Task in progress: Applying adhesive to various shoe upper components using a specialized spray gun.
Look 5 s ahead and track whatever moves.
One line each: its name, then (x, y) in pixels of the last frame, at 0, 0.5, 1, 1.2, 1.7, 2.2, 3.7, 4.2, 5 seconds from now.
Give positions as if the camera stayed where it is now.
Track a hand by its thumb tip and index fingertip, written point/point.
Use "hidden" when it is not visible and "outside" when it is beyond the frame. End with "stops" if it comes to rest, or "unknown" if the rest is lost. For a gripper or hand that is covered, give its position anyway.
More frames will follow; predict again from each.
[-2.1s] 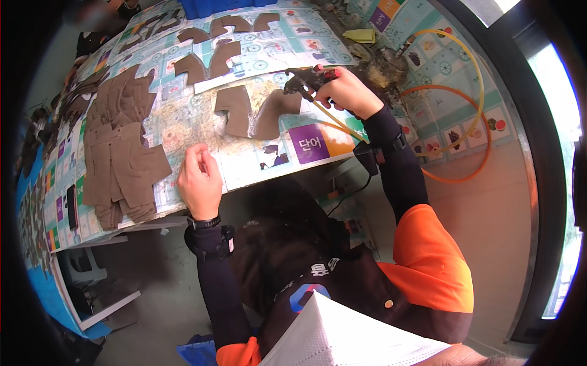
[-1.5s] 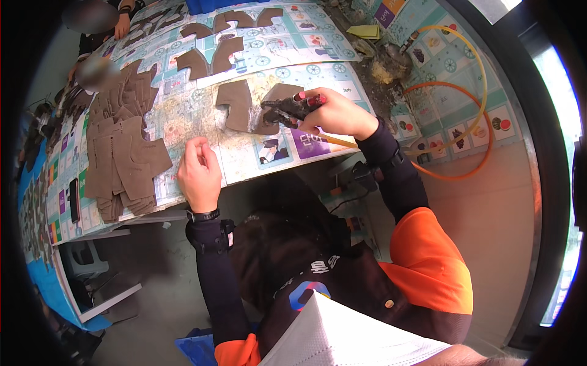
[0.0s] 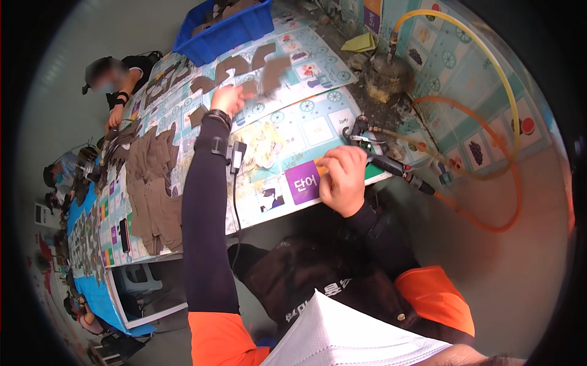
brown V-shaped shoe upper piece: (156, 215) (156, 215) (156, 215) (156, 215) (160, 213) (160, 210) (238, 170) (255, 164) (249, 170)
left hand: (240, 86)/(243, 88) (243, 100)/(245, 105) (139, 164)/(130, 160) (148, 208)/(137, 195) (159, 206)/(147, 187) (158, 203)/(149, 190) (229, 153)/(227, 156) (237, 156)/(234, 169) (221, 194)/(219, 190)
right hand: (330, 172)/(325, 162) (329, 172)/(327, 171) (335, 168)/(333, 167) (335, 167)/(332, 167) (336, 163)/(335, 164) (337, 163)/(334, 165) (276, 131)/(283, 115) (281, 126)/(288, 118) (391, 154)/(376, 130)

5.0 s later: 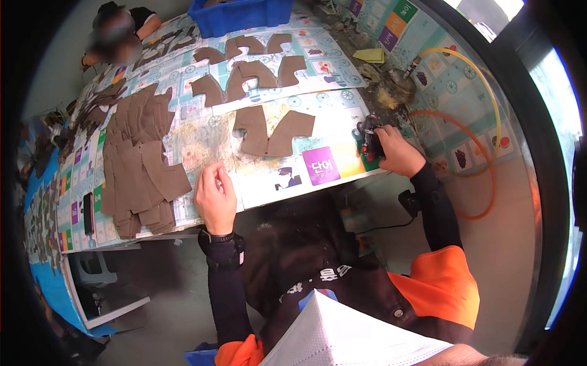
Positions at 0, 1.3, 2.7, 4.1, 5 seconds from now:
black adhesive spray gun with hoses: (371, 137) (280, 88) (284, 109) (291, 134) (298, 134)
right hand: (385, 153)/(376, 131) (300, 99)/(299, 100) (312, 123)/(309, 120) (313, 149)/(301, 136) (320, 150)/(308, 134)

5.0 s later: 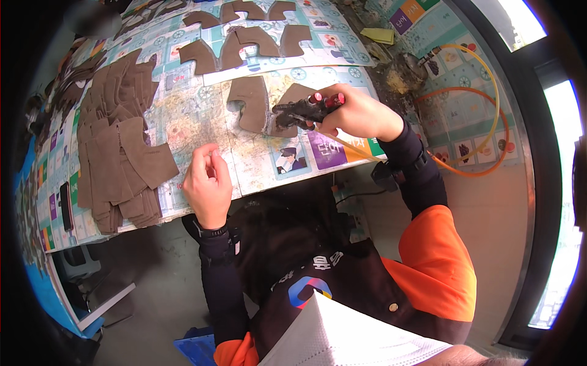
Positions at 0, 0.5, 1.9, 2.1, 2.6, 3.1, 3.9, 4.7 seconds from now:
black adhesive spray gun with hoses: (304, 112) (311, 96) (318, 82) (314, 94) (374, 117) (377, 123) (388, 128) (388, 128)
brown V-shaped shoe upper piece: (268, 126) (268, 126) (268, 126) (268, 126) (268, 126) (265, 119) (328, 52) (342, 54)
right hand: (327, 131)/(313, 111) (332, 117)/(326, 110) (332, 101)/(330, 96) (338, 114)/(335, 103) (385, 135)/(379, 114) (383, 138)/(386, 111) (336, 142)/(340, 134) (346, 136)/(344, 131)

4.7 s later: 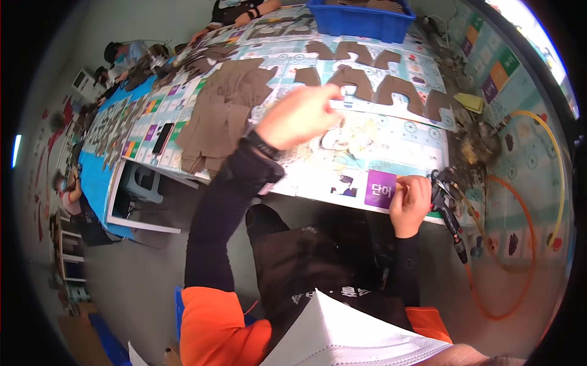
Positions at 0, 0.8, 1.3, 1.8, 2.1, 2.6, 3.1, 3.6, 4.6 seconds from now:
black adhesive spray gun with hoses: (444, 192) (444, 192) (444, 192) (444, 192) (444, 192) (444, 192) (444, 192) (444, 192) (432, 154)
brown V-shaped shoe upper piece: (216, 133) (222, 138) (220, 149) (211, 163) (263, 178) (288, 208) (327, 146) (334, 150) (336, 153)
left hand: (337, 114)/(336, 99) (222, 135)/(217, 110) (222, 151)/(216, 143) (218, 156)/(208, 152) (274, 174)/(264, 168) (284, 196)/(281, 176) (323, 133)/(325, 120) (324, 142)/(324, 133) (285, 154)/(291, 148)
right hand: (403, 188)/(402, 182) (402, 187)/(401, 182) (402, 187)/(401, 182) (404, 189)/(402, 184) (355, 205)/(356, 170) (337, 210)/(339, 190) (383, 138)/(389, 124) (381, 137)/(382, 128) (442, 171)/(439, 154)

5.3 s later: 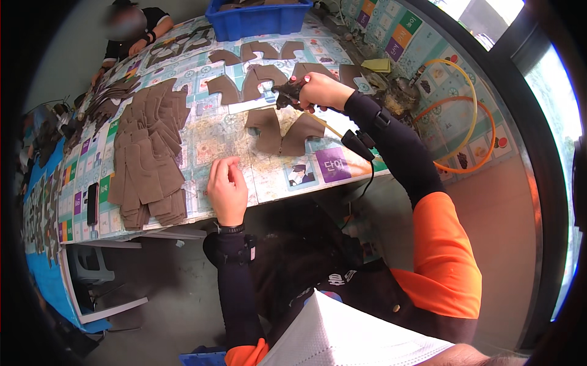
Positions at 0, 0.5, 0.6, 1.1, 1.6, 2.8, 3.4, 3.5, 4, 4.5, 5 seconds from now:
black adhesive spray gun with hoses: (292, 93) (291, 93) (292, 94) (295, 104) (295, 103) (303, 129) (303, 138) (303, 140) (308, 137) (315, 124) (323, 115)
right hand: (305, 104)/(306, 105) (303, 103)/(307, 105) (304, 102)/(308, 106) (311, 113)/(315, 114) (315, 118)/(318, 116) (323, 148)/(317, 146) (321, 157)/(313, 139) (320, 156)/(312, 135) (325, 155)/(319, 139) (333, 140)/(329, 136) (336, 130)/(335, 126)

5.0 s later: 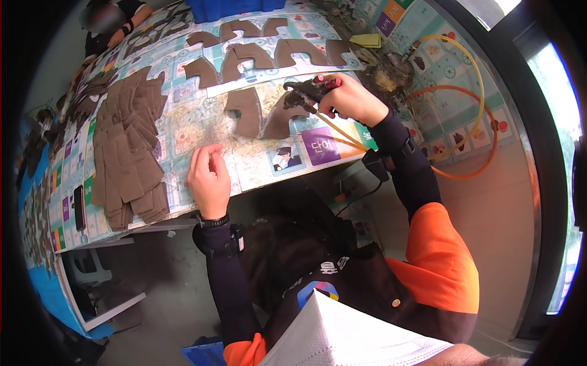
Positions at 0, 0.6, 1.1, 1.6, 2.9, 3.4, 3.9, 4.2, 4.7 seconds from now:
black adhesive spray gun with hoses: (308, 93) (319, 82) (312, 89) (296, 111) (367, 121) (368, 112) stops
brown V-shaped shoe upper piece: (262, 130) (262, 130) (262, 130) (262, 130) (295, 104) outside (309, 32) (313, 33) (332, 29)
left hand: (213, 154)/(218, 148) (213, 155)/(217, 150) (213, 155)/(217, 150) (214, 154)/(218, 149) (253, 84)/(242, 87) outside (281, 30)/(280, 33) (284, 30)/(281, 36) (204, 36)/(203, 40)
right hand: (323, 109)/(322, 105) (334, 98)/(330, 93) (329, 104)/(324, 98) (318, 130)/(312, 128) (369, 134)/(372, 111) (355, 143)/(357, 130) (354, 142)/(355, 133) (352, 142)/(354, 135) (355, 138)/(356, 132)

